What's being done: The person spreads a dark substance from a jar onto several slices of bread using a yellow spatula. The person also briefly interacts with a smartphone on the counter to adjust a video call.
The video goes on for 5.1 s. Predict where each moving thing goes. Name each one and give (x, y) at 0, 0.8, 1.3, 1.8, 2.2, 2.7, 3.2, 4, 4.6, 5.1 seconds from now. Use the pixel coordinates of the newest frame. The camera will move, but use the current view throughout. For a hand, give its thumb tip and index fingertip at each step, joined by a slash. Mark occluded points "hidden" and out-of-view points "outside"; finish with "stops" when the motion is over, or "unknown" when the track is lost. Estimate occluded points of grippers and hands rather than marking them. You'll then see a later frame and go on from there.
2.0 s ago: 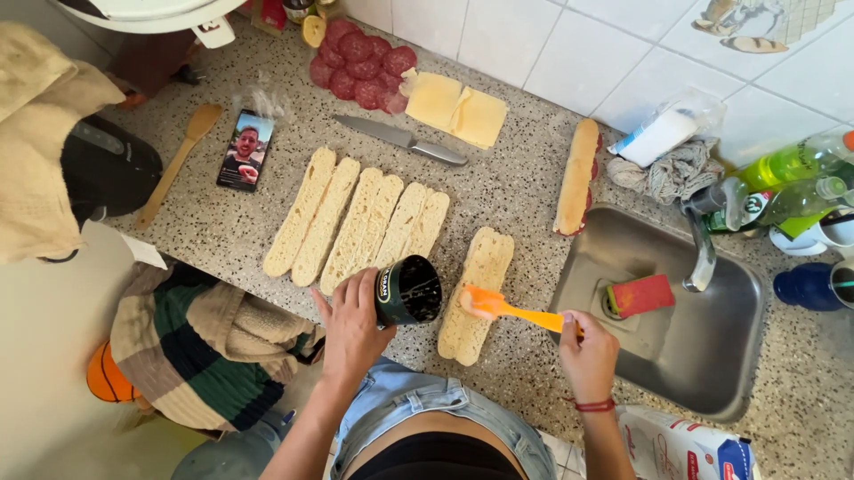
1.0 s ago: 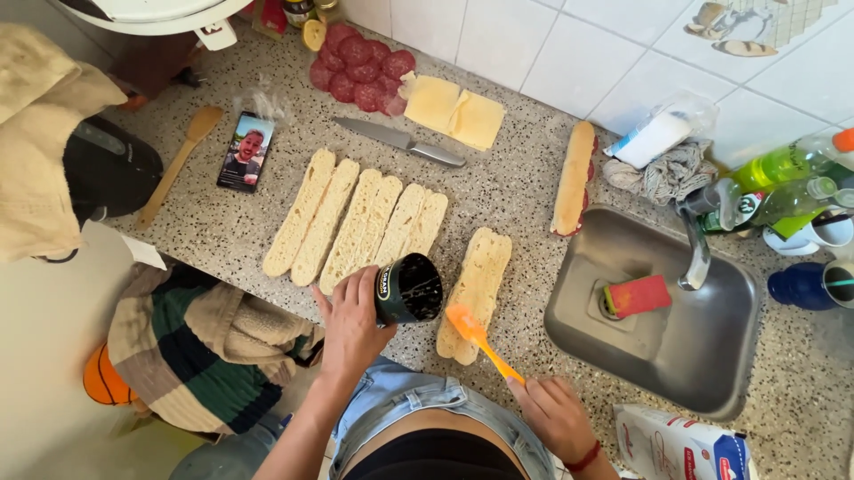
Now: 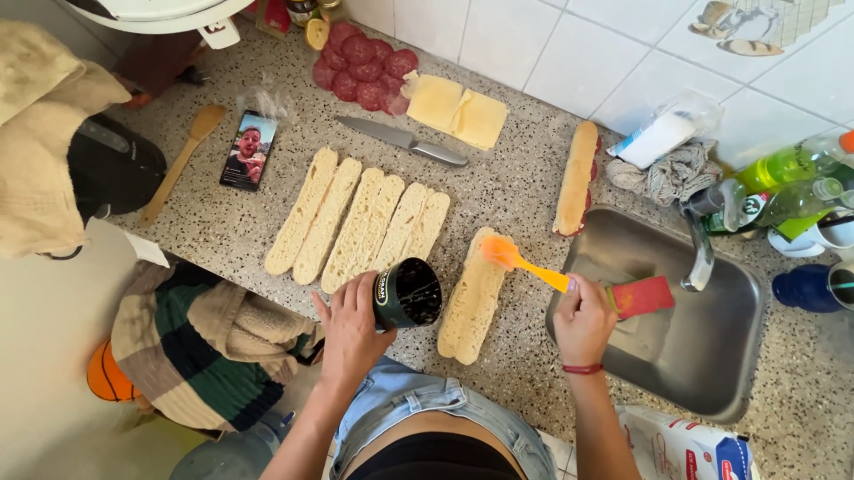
dark green jar: (407, 295) (417, 290) (467, 295) (435, 292) (427, 291) (426, 291) (427, 290) (425, 290) (428, 291) (423, 298)
orange-yellow spatula: (527, 265) (549, 291) (494, 315) (555, 296) (551, 272) (546, 290) (540, 274) (530, 284) (512, 360) (540, 357)
left hand: (388, 335)/(374, 274) (397, 322)/(385, 269) (439, 318)/(443, 266) (415, 319)/(406, 266) (403, 329)/(395, 265) (403, 329)/(394, 264) (404, 328)/(396, 263) (407, 322)/(393, 265) (411, 323)/(397, 267) (409, 326)/(396, 275)
right hand: (575, 283)/(567, 278) (619, 318)/(605, 307) (524, 314)/(514, 306) (615, 313)/(606, 303) (601, 291)/(592, 283) (594, 304)/(588, 301) (591, 285)/(584, 280) (584, 338)/(566, 318) (563, 396)/(547, 385) (595, 435)/(579, 380)

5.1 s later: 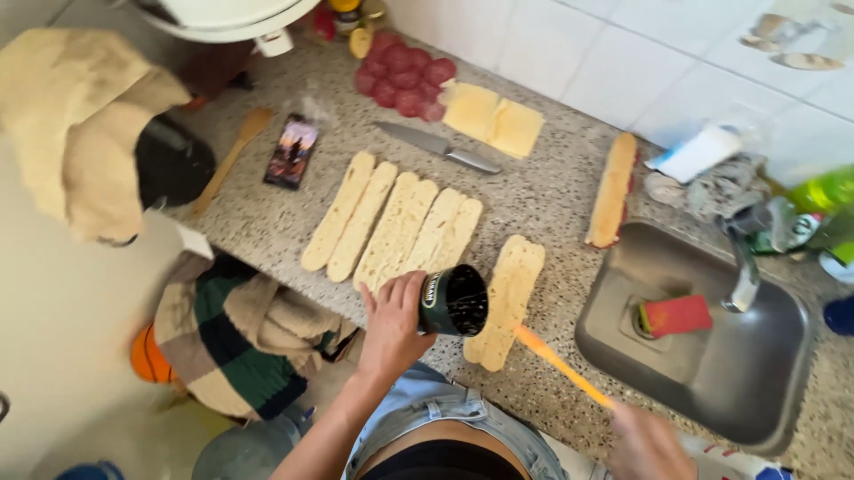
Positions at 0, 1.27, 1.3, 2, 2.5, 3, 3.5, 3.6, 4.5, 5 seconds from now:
dark green jar: (451, 301) (272, 285) (263, 284) (192, 287) (272, 264) (384, 286) (448, 294) (448, 297) (318, 260) (280, 248)
orange-yellow spatula: (566, 368) (304, 289) (294, 287) (223, 285) (296, 272) (408, 297) (488, 318) (489, 320) (349, 273) (302, 262)
left hand: (435, 327)/(425, 276) (270, 303)/(244, 252) (258, 302)/(231, 252) (197, 301)/(162, 257) (272, 286)/(242, 228) (377, 314)/(361, 245) (440, 310)/(424, 256) (443, 313)/(425, 260) (320, 276)/(296, 225) (277, 278)/(257, 210)
right hand: (621, 452)/(606, 395) (354, 249)/(344, 231) (339, 229)/(333, 217) (278, 173)/(296, 146) (314, 266)/(332, 258) (422, 309)/(418, 318) (497, 332)/(494, 313) (496, 329)/(494, 315) (357, 280)/(356, 266) (305, 269)/(311, 257)

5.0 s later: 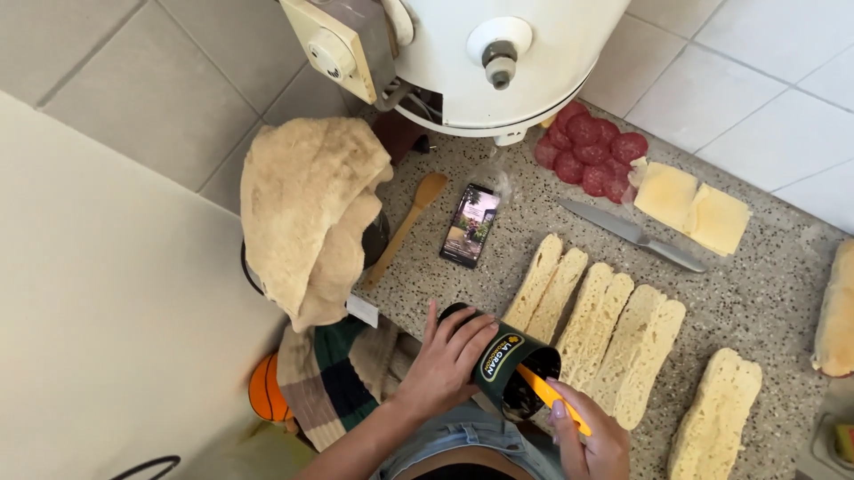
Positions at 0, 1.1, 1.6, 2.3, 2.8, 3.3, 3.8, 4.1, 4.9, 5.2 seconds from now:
dark green jar: (507, 364) (489, 364) (532, 379) (675, 413) (732, 404) (679, 378) (669, 381) (664, 380) stops
orange-yellow spatula: (544, 391) (520, 388) (566, 405) (721, 449) outside (844, 450) outside outside outside outside
left hand: (490, 389)/(495, 325) (471, 382)/(472, 327) (506, 392)/(518, 339) (637, 419)/(659, 377) (696, 422)/(718, 368) (649, 403)/(656, 351) (643, 410)/(644, 355) (629, 413)/(638, 351) stops
right hand: (557, 405)/(550, 382) (530, 400)/(525, 376) (578, 419)/(571, 393) (752, 454)/(720, 441) outside outside outside outside outside outside

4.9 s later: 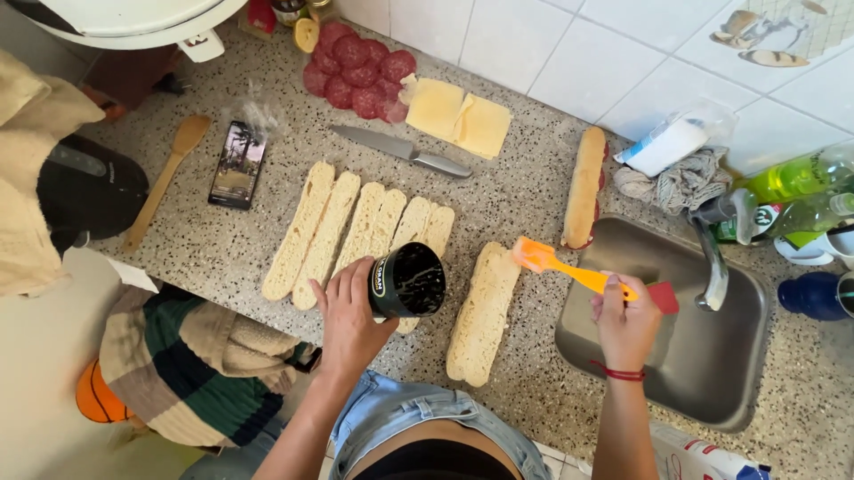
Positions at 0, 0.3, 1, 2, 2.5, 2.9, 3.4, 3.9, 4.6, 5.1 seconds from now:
dark green jar: (406, 281) (408, 280) (404, 285) (413, 292) (417, 292) (413, 294) (447, 302) (451, 296) (421, 294) (422, 293)
orange-yellow spatula: (571, 272) (574, 280) (563, 310) (567, 295) (564, 283) (557, 324) (539, 336) (549, 316) (545, 276) (538, 271)
left hand: (388, 320)/(371, 258) (387, 320)/(372, 257) (392, 319)/(371, 263) (407, 326)/(378, 268) (397, 329)/(382, 265) (402, 329)/(379, 272) (429, 326)/(422, 273) (434, 321)/(426, 269) (396, 332)/(388, 270) (397, 331)/(388, 267)
right hand: (613, 280)/(603, 277) (617, 290)/(606, 286) (609, 317)/(601, 314) (613, 301)/(603, 296) (611, 292)/(602, 289) (604, 334)/(589, 326) (592, 353)/(586, 342) (606, 330)/(589, 322) (585, 289)/(577, 283) (575, 282)/(568, 278)

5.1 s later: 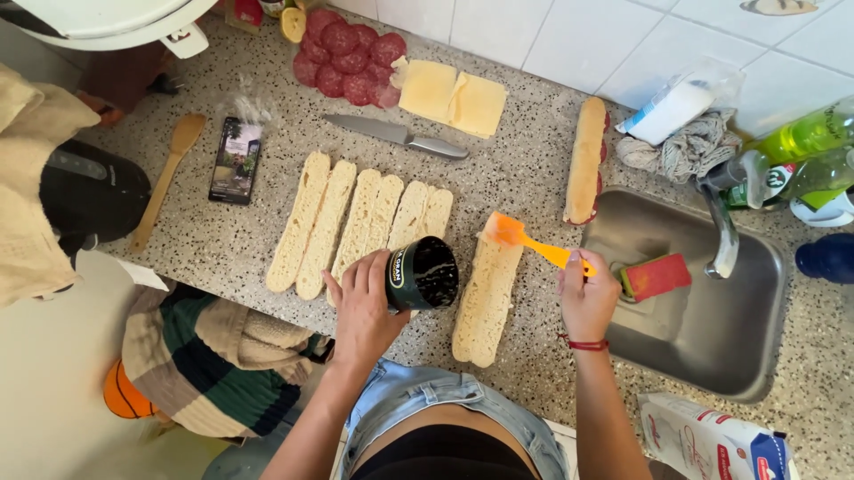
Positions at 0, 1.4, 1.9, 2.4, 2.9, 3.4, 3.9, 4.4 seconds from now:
dark green jar: (422, 275) (419, 276) (415, 277) (418, 281) (419, 285) (453, 309) (443, 317) (426, 308)
orange-yellow spatula: (539, 247) (498, 265) (498, 284) (484, 287) (481, 347) (496, 332) (540, 357) (532, 371)
left hand: (400, 314)/(386, 251) (399, 317)/(382, 253) (403, 312)/(379, 256) (407, 315)/(383, 260) (405, 317)/(385, 264) (435, 335)/(431, 276) (414, 340)/(419, 283) (397, 336)/(398, 277)
right hand: (577, 255)/(570, 251) (516, 315)/(508, 305) (516, 341)/(512, 326) (498, 343)/(493, 329) (496, 413)/(495, 388) (527, 351)/(512, 335) (599, 372)/(581, 360) (584, 388)/(565, 381)

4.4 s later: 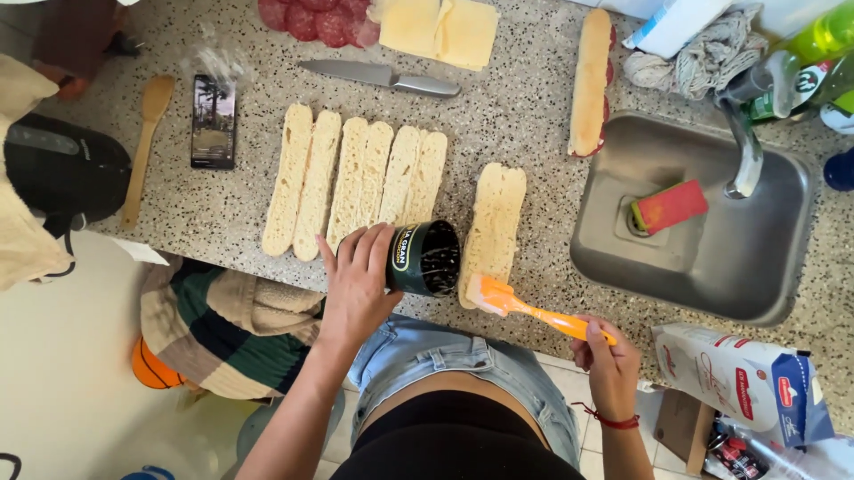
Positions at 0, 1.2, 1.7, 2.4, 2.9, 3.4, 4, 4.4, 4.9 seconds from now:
orange-yellow spatula: (538, 313) (523, 316) (525, 317) (526, 318) (523, 293) (534, 311) (524, 286) (525, 263) (488, 326)
right hand: (593, 325)/(573, 321) (569, 329)/(552, 319) (572, 329)/(557, 318) (574, 330)/(558, 319) (569, 310)/(557, 300) (581, 322)/(565, 315) (571, 290)/(559, 288) (560, 281)/(553, 273) (512, 386)/(504, 364)

